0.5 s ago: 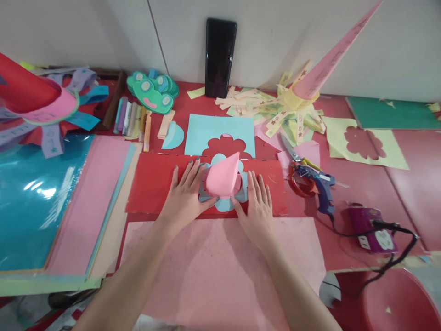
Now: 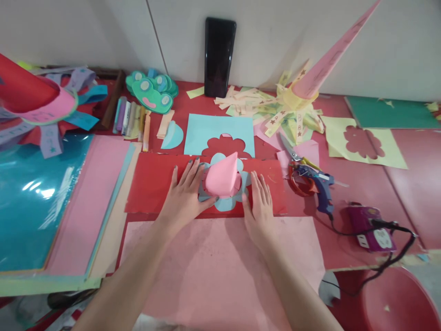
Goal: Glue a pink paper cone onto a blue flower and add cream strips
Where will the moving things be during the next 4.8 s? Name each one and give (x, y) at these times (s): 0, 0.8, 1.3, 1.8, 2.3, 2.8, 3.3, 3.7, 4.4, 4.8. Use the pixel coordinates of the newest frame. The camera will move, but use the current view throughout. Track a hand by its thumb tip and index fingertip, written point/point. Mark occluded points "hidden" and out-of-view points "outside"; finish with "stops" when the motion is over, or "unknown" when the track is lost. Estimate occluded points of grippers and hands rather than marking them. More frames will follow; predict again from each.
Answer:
pink paper cone with blue flower base: (223, 179) (224, 179) (224, 179) (223, 179) (223, 179) (228, 182) (237, 187) (242, 192) (244, 196) (249, 199)
right hand: (244, 196)/(251, 173) (237, 215)/(234, 196) (237, 220)/(231, 199) (236, 216)/(228, 201) (237, 217)/(230, 199) (256, 209)/(253, 194) (255, 209)/(252, 195) (254, 211)/(249, 198) (254, 210)/(251, 196) (257, 208)/(265, 190)

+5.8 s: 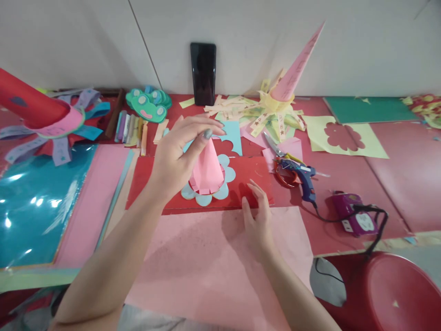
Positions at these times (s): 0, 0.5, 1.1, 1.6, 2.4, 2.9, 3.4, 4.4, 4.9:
pink paper cone with blue flower base: (207, 173) (205, 173) (205, 175) (205, 173) (204, 169) (209, 171) (204, 175) (196, 176) (198, 177)
left hand: (211, 130)/(226, 137) (189, 159)/(191, 142) (193, 191)/(195, 190) (194, 195)/(196, 190) (218, 177)/(196, 140) (206, 152)/(201, 147) (174, 168)/(166, 155) (178, 182)/(170, 175) (179, 181)/(177, 172)
right hand: (246, 200)/(248, 184) (244, 202)/(238, 190) (209, 203)/(202, 194) (212, 204)/(204, 194) (287, 183)/(283, 176) (302, 181)/(305, 187) (306, 179)/(305, 184) (198, 190)/(208, 157) (193, 186)/(203, 157)

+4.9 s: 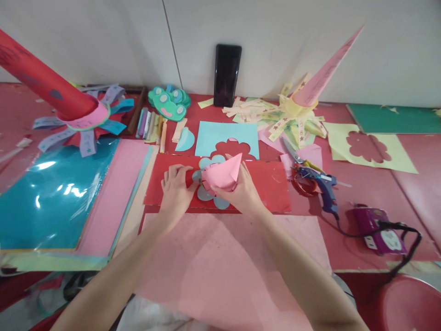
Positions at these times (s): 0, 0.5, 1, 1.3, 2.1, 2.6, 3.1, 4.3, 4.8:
pink paper cone with blue flower base: (221, 177) (238, 178) stops
left hand: (196, 179)/(194, 170) (212, 163)/(212, 157) (220, 173)/(229, 167) (221, 175)/(228, 170) (223, 173)/(218, 163) (222, 170)/(218, 162) (219, 169)/(216, 170) stops
right hand: (213, 185)/(224, 157) (254, 179)/(257, 156) (253, 167)/(247, 168) (255, 168)/(246, 166) (255, 172)/(240, 168) stops

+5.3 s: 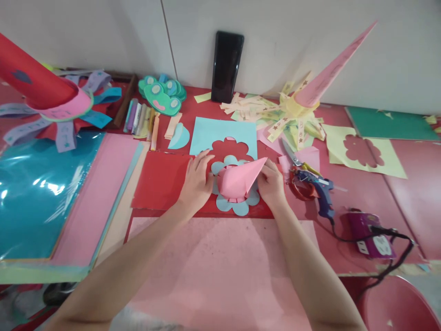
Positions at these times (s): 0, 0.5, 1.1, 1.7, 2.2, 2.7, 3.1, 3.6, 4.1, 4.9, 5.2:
pink paper cone with blue flower base: (238, 182) (240, 183) (245, 184) (263, 193) (269, 192) (242, 181) (243, 180) (243, 182) (258, 190) (240, 179) (247, 177)
blue hot glue gun: (320, 188) (320, 188) (320, 188) (319, 184) (350, 186) (328, 212) (319, 213) (326, 215) (325, 212) (315, 186) (294, 182)
left hand: (210, 173)/(217, 158) (237, 202)/(237, 163) (236, 189)/(236, 155) (273, 168)/(268, 165) (265, 193)/(264, 188) (239, 215)/(244, 208) (236, 209)/(244, 206) (217, 194)/(220, 188) (273, 163)/(276, 163) (250, 148)/(246, 149) (244, 151)/(246, 140)
right hand: (260, 171)/(245, 166) (268, 167)/(256, 163) (343, 180)/(339, 175) (313, 186)/(319, 190) (345, 197)/(344, 193) (326, 226)/(331, 218) (315, 226)/(323, 218) (317, 226)/(330, 218) (318, 223)/(329, 215) (310, 199)/(314, 190) (294, 192)/(296, 184)

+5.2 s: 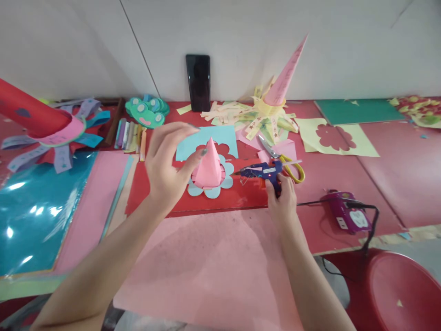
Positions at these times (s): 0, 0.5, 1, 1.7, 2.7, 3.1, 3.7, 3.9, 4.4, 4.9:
blue hot glue gun: (267, 172) (270, 171) (271, 171) (271, 171) (257, 179) (255, 177) (253, 177) (253, 177) (255, 175) (258, 175)
left hand: (203, 149)/(202, 140) (220, 195)/(222, 190) (219, 196)/(220, 190) (218, 188)/(220, 187) (216, 185)/(217, 187) (214, 184)/(216, 189) (211, 184)/(215, 187) (212, 184)/(216, 185) (208, 187)/(221, 179) (212, 184)/(217, 186)
right hand: (268, 181)/(272, 174) (271, 181)/(274, 174) (270, 180)/(274, 176) (271, 181)/(275, 175) (254, 188)/(265, 180) (256, 188)/(262, 181) (256, 188)/(260, 181) (256, 188)/(260, 179) (256, 187)/(262, 179) (250, 185)/(264, 179)

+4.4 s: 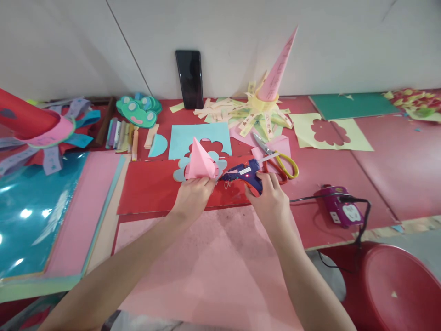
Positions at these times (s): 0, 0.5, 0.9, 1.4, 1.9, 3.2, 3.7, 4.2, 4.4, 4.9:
blue hot glue gun: (246, 173) (249, 172) (268, 173) (292, 165) (286, 162) (285, 166) stops
left hand: (200, 185)/(214, 178) (204, 182)/(211, 184) (207, 184)/(211, 184) (201, 187)/(202, 189) (185, 184)/(190, 182) (213, 203)/(214, 192) stops
right hand: (249, 185)/(254, 176) (242, 183)/(257, 176) (261, 180)/(273, 178) (292, 171)/(295, 177) (288, 164)/(294, 171) (227, 188)/(221, 188) (229, 192)/(219, 196) (228, 194)/(218, 196) (228, 193)/(217, 193) (231, 189)/(218, 182)

